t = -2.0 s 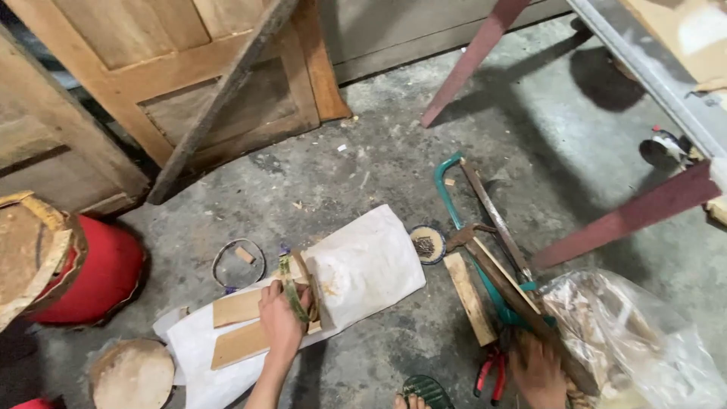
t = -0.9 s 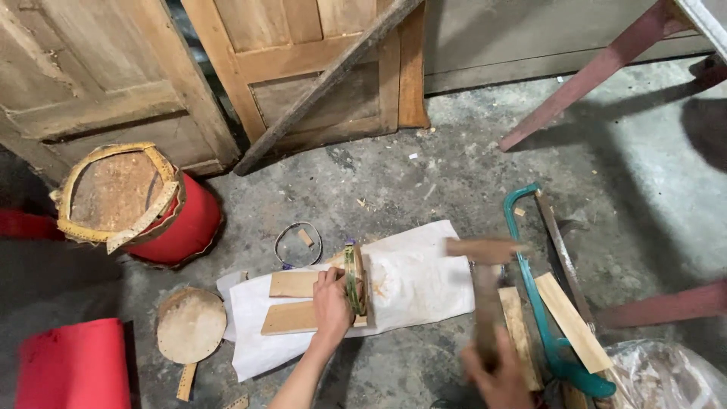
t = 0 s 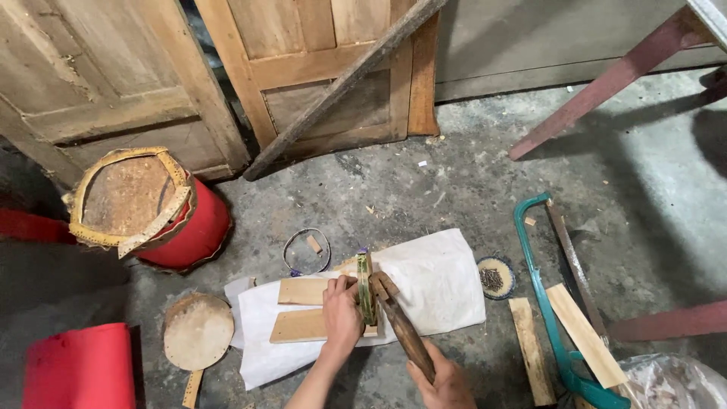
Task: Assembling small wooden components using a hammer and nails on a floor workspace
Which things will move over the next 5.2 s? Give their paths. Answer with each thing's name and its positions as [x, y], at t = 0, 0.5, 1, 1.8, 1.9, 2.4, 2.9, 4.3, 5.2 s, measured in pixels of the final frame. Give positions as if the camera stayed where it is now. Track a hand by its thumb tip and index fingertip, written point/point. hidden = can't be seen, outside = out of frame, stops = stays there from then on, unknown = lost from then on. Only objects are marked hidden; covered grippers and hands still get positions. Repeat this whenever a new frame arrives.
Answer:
left hand: [349, 304]/[360, 287] [348, 306]/[361, 291] [354, 299]/[361, 299] [353, 297]/[364, 292] [350, 298]/[365, 288] [352, 309]/[359, 291] [350, 308]/[352, 283] [346, 325]/[353, 283] [345, 314]/[351, 283]

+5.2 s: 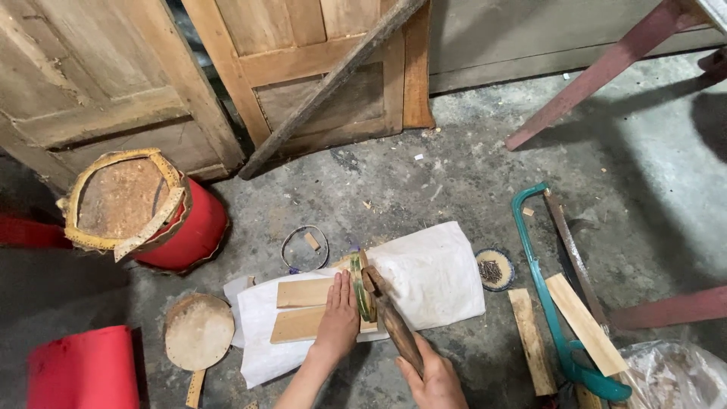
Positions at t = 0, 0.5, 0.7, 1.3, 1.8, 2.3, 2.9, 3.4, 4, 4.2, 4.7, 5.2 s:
right hand: [399, 358]/[404, 331] [400, 356]/[406, 330] [402, 357]/[406, 332] [402, 353]/[404, 331] [404, 362]/[407, 337] [406, 352]/[407, 368] [398, 354]/[400, 363] [400, 353]/[404, 362] [406, 353]/[408, 326] [408, 355]/[409, 326] [407, 350]/[410, 320] [407, 351]/[408, 319]

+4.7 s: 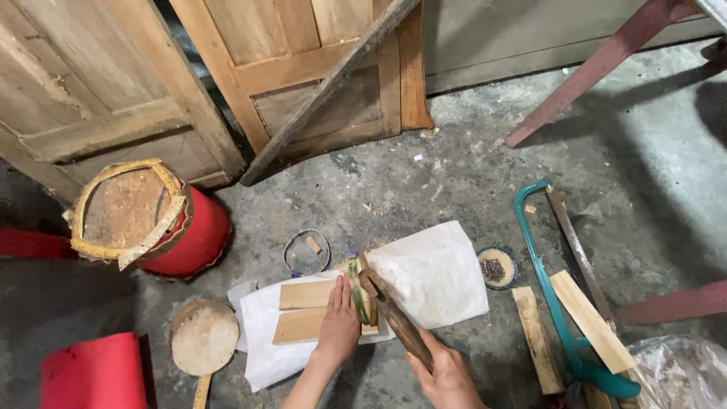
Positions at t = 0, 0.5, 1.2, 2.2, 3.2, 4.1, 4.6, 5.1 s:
claw hammer with wooden handle: [393, 316] [393, 316] [394, 316] [425, 298] [445, 299] stops
left hand: [349, 317]/[353, 284] [348, 317]/[350, 290] [348, 318]/[353, 287] [347, 320]/[357, 287] [355, 315]/[350, 284] [355, 311]/[346, 283] [367, 344]/[355, 285] [367, 343]/[356, 288]
right hand: [406, 351]/[410, 320] [406, 352]/[408, 320] [406, 351]/[407, 319] [435, 336]/[445, 310] [376, 299]/[370, 284] [382, 297]/[365, 291] [376, 276]/[377, 267] [372, 292]/[367, 293]

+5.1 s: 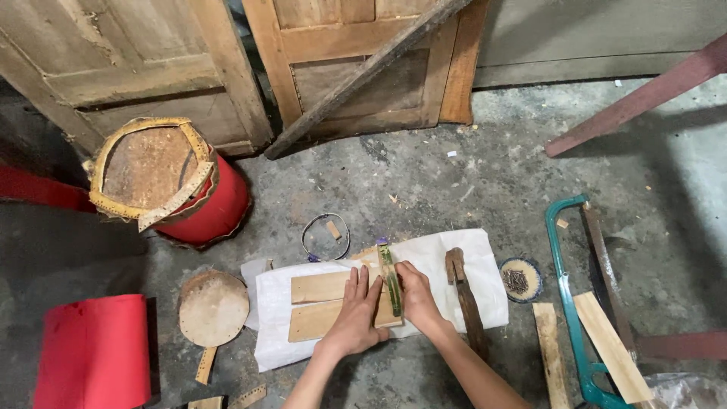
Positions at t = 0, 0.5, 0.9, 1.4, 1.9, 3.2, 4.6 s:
claw hammer with wooden handle: [467, 300] [467, 300] [467, 300] [467, 300] [467, 300] [470, 298] [424, 299]
left hand: [387, 335]/[381, 278] [395, 335]/[382, 279] [381, 294]/[386, 282] [381, 285]/[383, 277] [383, 287]/[383, 280] [369, 296]/[375, 278] [381, 295]/[386, 278]
right hand: [397, 284]/[393, 285] [393, 286]/[390, 285] [411, 291]/[392, 285] [404, 289]/[389, 280] [405, 282]/[395, 277] [466, 325]/[481, 308] [430, 334]/[437, 298]

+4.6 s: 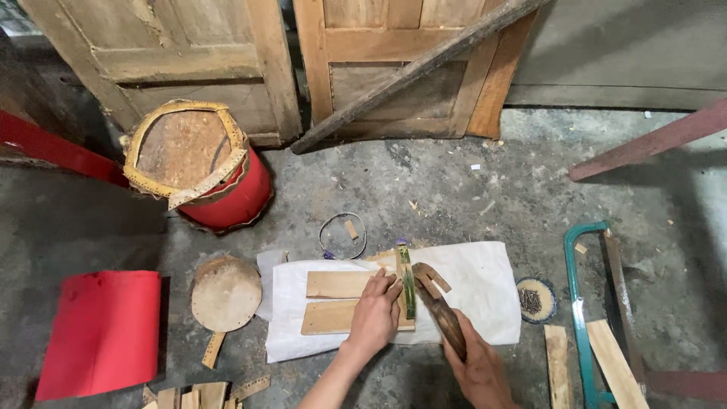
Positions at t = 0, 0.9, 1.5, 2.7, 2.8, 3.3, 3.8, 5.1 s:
right hand: [443, 345]/[454, 309] [444, 345]/[456, 314] [443, 343]/[456, 317] [441, 347]/[450, 314] [443, 348]/[454, 314] [443, 346]/[451, 312] [461, 349]/[467, 318] [448, 344]/[455, 313]

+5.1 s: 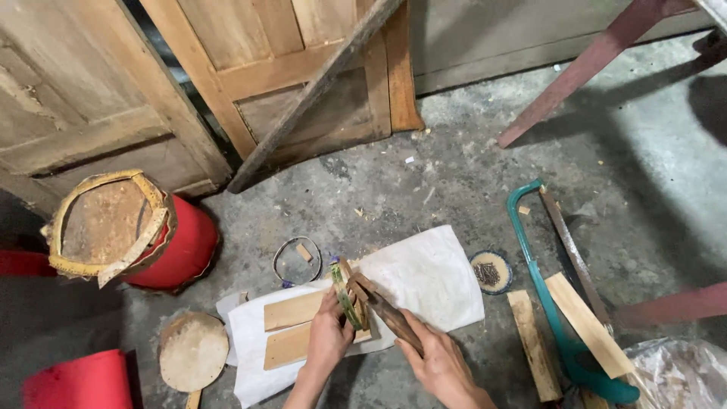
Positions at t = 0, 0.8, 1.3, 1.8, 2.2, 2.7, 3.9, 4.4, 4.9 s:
claw hammer with wooden handle: [387, 311] [389, 313] [389, 315] [388, 315] [392, 314] [407, 309] [431, 313] stops
left hand: [346, 318]/[357, 291] [346, 320]/[356, 294] [347, 317]/[357, 303] [346, 320]/[350, 317] [345, 319]/[348, 320] [348, 316]/[355, 293] [341, 340]/[351, 298] stops
right hand: [398, 341]/[403, 309] [398, 340]/[398, 311] [398, 343]/[402, 311] [397, 344]/[401, 314] [402, 344]/[407, 312] [416, 340]/[419, 310] [435, 343]/[443, 319] stops

